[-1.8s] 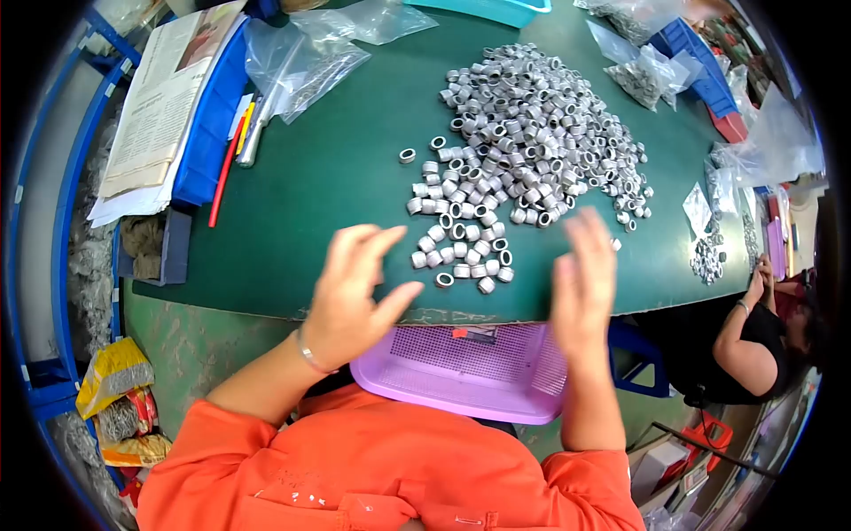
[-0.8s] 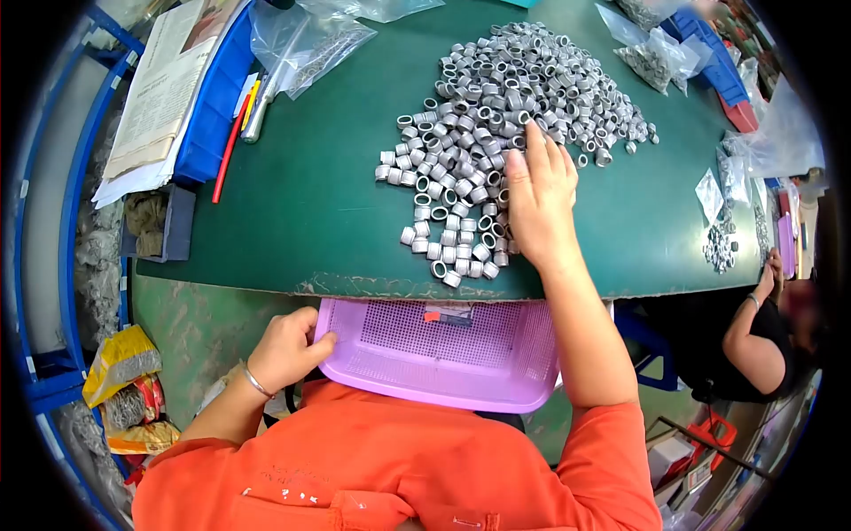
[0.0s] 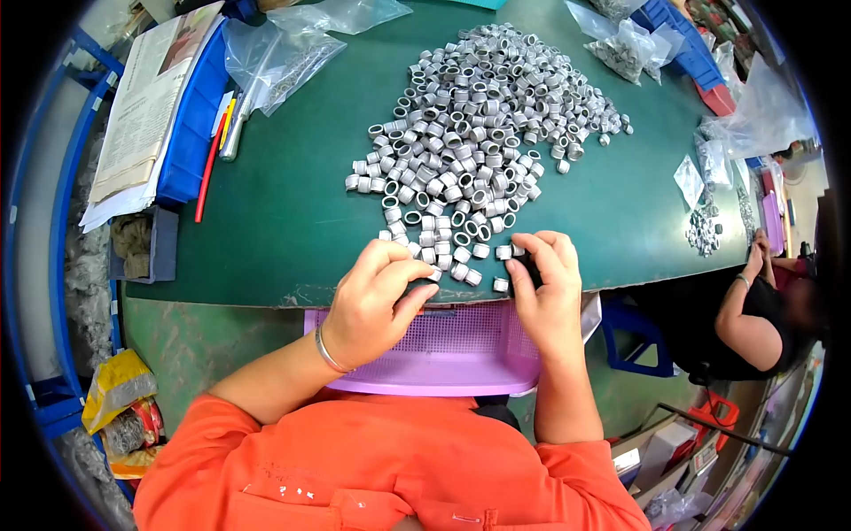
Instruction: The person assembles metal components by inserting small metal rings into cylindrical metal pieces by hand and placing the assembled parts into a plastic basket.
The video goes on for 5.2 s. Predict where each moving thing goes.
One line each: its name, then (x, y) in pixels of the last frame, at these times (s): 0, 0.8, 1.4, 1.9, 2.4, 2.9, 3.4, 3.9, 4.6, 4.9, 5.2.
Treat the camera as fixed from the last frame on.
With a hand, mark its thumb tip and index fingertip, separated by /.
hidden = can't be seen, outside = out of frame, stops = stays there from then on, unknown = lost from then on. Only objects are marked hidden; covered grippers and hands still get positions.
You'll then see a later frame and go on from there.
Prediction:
grey metal sleeve: (504, 252) (467, 327) (460, 329) (460, 330) (452, 327) (433, 341) hidden hidden hidden hidden hidden
grey metal sleeve: (500, 284) (500, 284) (500, 284) (500, 284) (500, 284) (500, 284) (503, 302) (494, 322) hidden hidden hidden
grey metal sleeve: (473, 276) (473, 276) (473, 276) (473, 276) (473, 276) (473, 276) (476, 287) (447, 320) (430, 313) (429, 316) (432, 306)
grey metal sleeve: hidden hidden hidden hidden hidden hidden hidden hidden hidden (468, 293) (466, 273)
left hand: (426, 287)/(427, 267) (451, 328)/(453, 312) (443, 335)/(448, 321) (441, 328)/(449, 315) (440, 334)/(441, 299) (422, 327)/(440, 326) (464, 294)/(470, 281) (439, 328)/(446, 304) (419, 314)/(429, 299) stops
right hand: (517, 265)/(522, 244) (463, 339)/(469, 305) (460, 340)/(463, 316) (461, 344)/(475, 324) (453, 344)/(463, 318) (479, 335)/(481, 326) (493, 314)/(526, 280) (489, 336)/(502, 305) (461, 285)/(465, 263) (465, 307)/(483, 272) (471, 286)/(479, 264)

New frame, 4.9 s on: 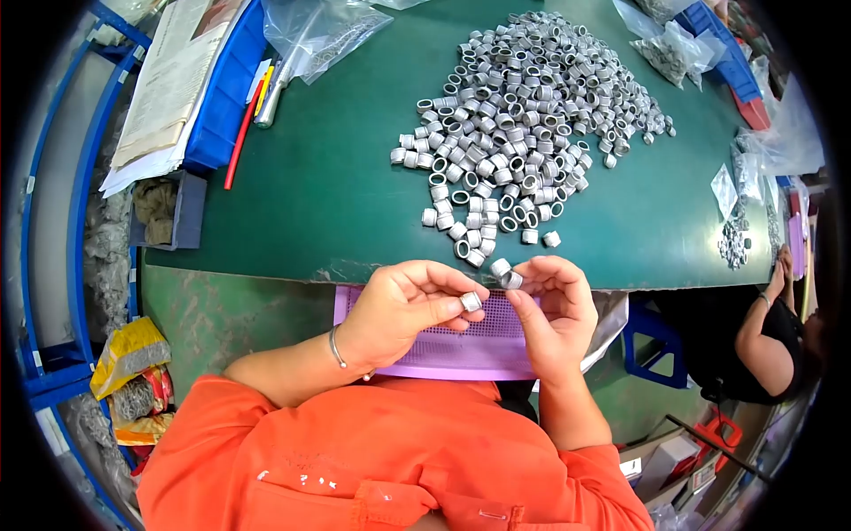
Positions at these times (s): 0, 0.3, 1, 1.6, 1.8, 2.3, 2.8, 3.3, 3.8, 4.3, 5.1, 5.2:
grey metal sleeve: (471, 301) (475, 290) (456, 290) (466, 298) (468, 302) (463, 304) (453, 309) (457, 302) (456, 308) hidden hidden hidden
grey metal sleeve: (512, 280) (511, 260) (518, 259) (484, 301) (484, 303) (492, 306) hidden hidden hidden hidden hidden hidden
grey metal sleeve: hidden hidden (502, 249) (502, 249) (502, 249) (502, 249) (502, 249) (488, 302) (496, 304) hidden hidden hidden
grey metal sleeve: (461, 248) (461, 248) (461, 248) (461, 248) (461, 248) (461, 248) (461, 248) (461, 248) (461, 248) (465, 262) (471, 284) (473, 283)
grey metal sleeve: (476, 258) (476, 258) (476, 258) (476, 258) (476, 258) (476, 258) (476, 258) (476, 258) (476, 258) (473, 258) (507, 284) (508, 286)
left hand: (462, 299)/(472, 284) (465, 298)/(475, 277) (447, 289)/(461, 274) (447, 295)/(464, 285) (449, 298)/(464, 283) (451, 302)/(460, 288) (451, 306)/(453, 288) (444, 308)/(448, 290) (442, 308)/(452, 292) (454, 271)/(469, 247) (457, 283)/(472, 272) (456, 283)/(470, 271)
right hand: (508, 294)/(530, 260) (514, 273)/(526, 252) (518, 269)/(522, 249) (493, 313)/(491, 287) (493, 312)/(489, 288) (504, 312)/(495, 288) (510, 271)/(512, 253) (488, 316)/(497, 280) (501, 316)/(504, 284) (486, 276)/(486, 259) (513, 282)/(504, 269) (512, 284)/(504, 271)

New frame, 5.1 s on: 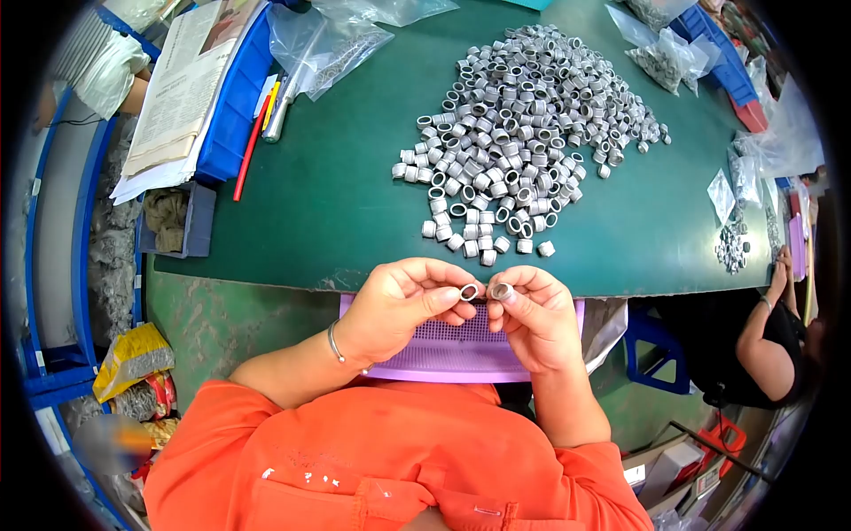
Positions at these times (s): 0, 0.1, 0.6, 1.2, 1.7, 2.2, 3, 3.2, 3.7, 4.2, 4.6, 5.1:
grey metal sleeve: (471, 248) (471, 248) (471, 248) (472, 265) (466, 288) (463, 284) (459, 282) (460, 284) (460, 304) hidden hidden hidden
grey metal sleeve: (488, 258) (488, 258) (488, 258) (491, 267) (491, 294) (498, 291) hidden hidden hidden hidden hidden hidden
grey metal sleeve: hidden hidden hidden hidden (483, 243) (483, 243) (485, 262) (486, 276) (494, 295) hidden hidden hidden
grey metal sleeve: (455, 243) (455, 243) (455, 243) (455, 243) (455, 243) (455, 243) (455, 243) (455, 243) (455, 243) (454, 252) (454, 259) (454, 280)
grey metal sleeve: (524, 247) (524, 247) (524, 247) (524, 247) (524, 247) (524, 247) (524, 247) (524, 247) (524, 247) (524, 241) (519, 263) (485, 281)
left hand: (454, 291)/(468, 280) (453, 291)/(467, 280) (457, 304)/(461, 285) (466, 272)/(471, 247) (455, 290)/(466, 270) (451, 287)/(464, 271) (450, 296)/(455, 271) (448, 296)/(456, 271) (450, 300)/(456, 287) (447, 267)/(461, 255) (446, 268)/(453, 253) (441, 281)/(457, 266)
right hand: (508, 290)/(499, 278) (507, 292)/(500, 279) (487, 306)/(489, 296) (499, 272)/(499, 255) (500, 302)/(499, 275) (506, 302)/(503, 274) (489, 272)/(493, 255) (487, 285)/(495, 261) (501, 295)/(498, 280) (528, 265)/(531, 250) (513, 271)/(520, 250) (502, 287)/(490, 268)

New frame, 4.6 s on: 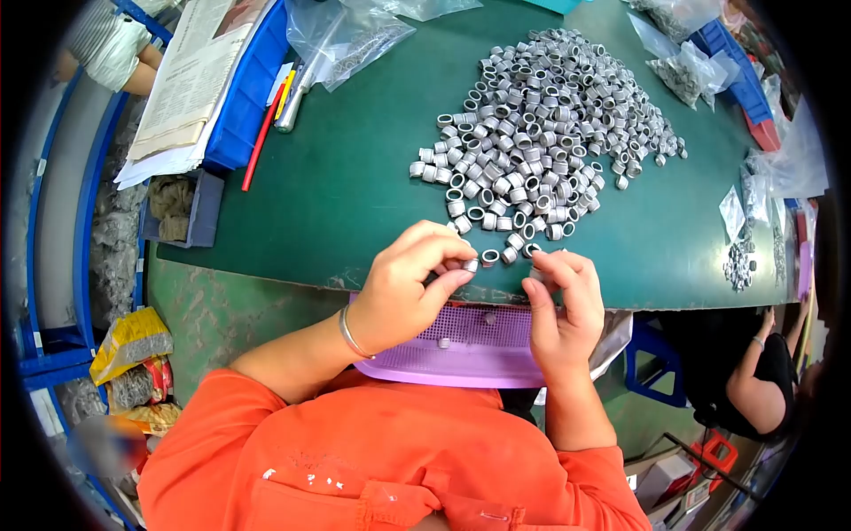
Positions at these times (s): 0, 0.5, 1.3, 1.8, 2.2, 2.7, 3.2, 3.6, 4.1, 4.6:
grey metal sleeve: (471, 264) (470, 287) (473, 312) hidden hidden hidden hidden hidden hidden hidden
grey metal sleeve: (537, 273) (503, 290) (494, 313) hidden hidden hidden hidden hidden hidden hidden
grey metal sleeve: (489, 256) (489, 256) (489, 256) (488, 268) (487, 288) (484, 291) hidden hidden hidden hidden
grey metal sleeve: (509, 254) (509, 254) (509, 254) (513, 262) (509, 292) (511, 289) hidden hidden hidden hidden
grey metal sleeve: hidden (464, 248) (464, 248) (464, 248) (464, 248) (464, 248) (468, 250) (464, 271) (475, 286) (470, 279)
grey metal sleeve: hidden hidden hidden hidden (514, 240) (514, 240) (513, 241) (515, 273) (507, 299) hidden
grey metal sleeve: hidden hidden hidden hidden hidden hidden hidden (536, 243) (536, 243) (530, 260)
left hand: (461, 273)/(470, 258) (456, 287)/(473, 272) (462, 316)/(470, 301) (481, 275)/(490, 255) (472, 287)/(481, 274) (469, 293)/(481, 278) (468, 279)/(473, 255) (458, 282)/(467, 252) (464, 289)/(477, 274) (458, 276)/(474, 268)
right hand: (529, 279)/(538, 259) (517, 295)/(506, 276) (502, 327)/(504, 309) (513, 273)/(516, 253) (517, 297)/(518, 269) (531, 290)/(520, 271) (523, 265)/(523, 249) (519, 280)/(519, 259) (519, 297)/(518, 282) (526, 271)/(534, 249)

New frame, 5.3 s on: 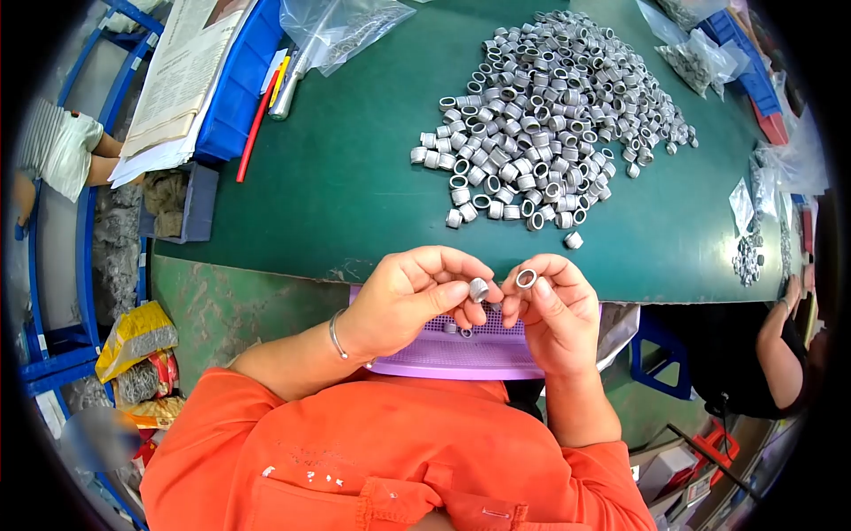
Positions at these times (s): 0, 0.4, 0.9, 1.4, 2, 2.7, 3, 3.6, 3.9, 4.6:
grey metal sleeve: (479, 288) (471, 306) hidden hidden hidden hidden hidden hidden hidden hidden
grey metal sleeve: (527, 277) (502, 286) hidden hidden hidden hidden hidden hidden hidden hidden
grey metal sleeve: (573, 240) (573, 240) (574, 242) (509, 281) (503, 295) hidden hidden hidden hidden hidden
grey metal sleeve: (453, 219) (453, 219) (453, 219) (471, 265) (468, 273) (474, 245) (466, 257) (472, 236) (475, 163) hidden
left hand: (465, 283)/(483, 273) (472, 317)/(479, 296) (468, 295)/(471, 273) (458, 266)/(465, 249) (455, 277)/(469, 259) (457, 276)/(460, 256) (460, 270)/(464, 245) (409, 256)/(400, 251) (409, 259)/(403, 253) (401, 270)/(397, 263)
right hand: (537, 289)/(526, 270) (501, 308)/(534, 264) (573, 250)/(579, 232) (521, 281)/(509, 262) (512, 299)/(510, 280) (487, 248)/(486, 234) (493, 256)/(474, 246) (478, 238)/(474, 225) (493, 166)/(482, 144) outside

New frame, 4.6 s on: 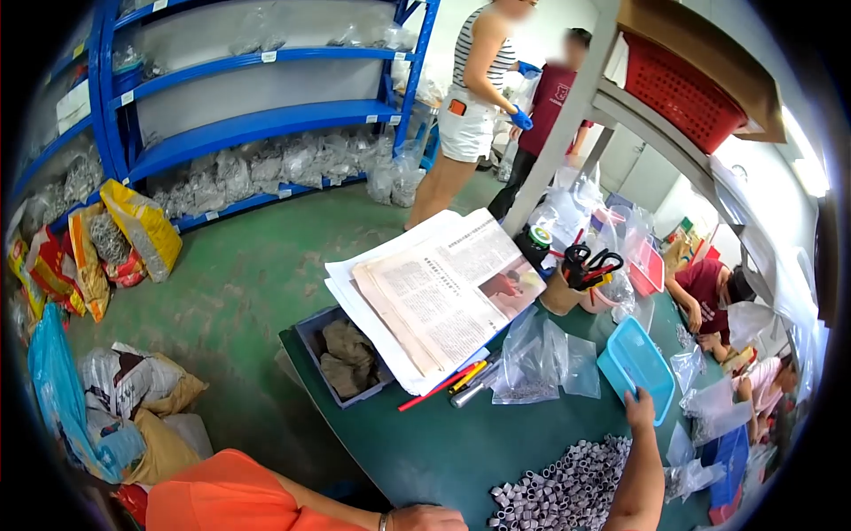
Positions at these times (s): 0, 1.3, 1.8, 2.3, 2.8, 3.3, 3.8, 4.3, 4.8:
right hand: (633, 396)/(641, 387) (324, 495)/(326, 494) (311, 504)/(318, 497) (293, 492)/(312, 493) (294, 491)/(315, 494) (291, 491)/(307, 495) (291, 493)/(294, 492) (304, 489)/(307, 484) (310, 493)/(309, 489)

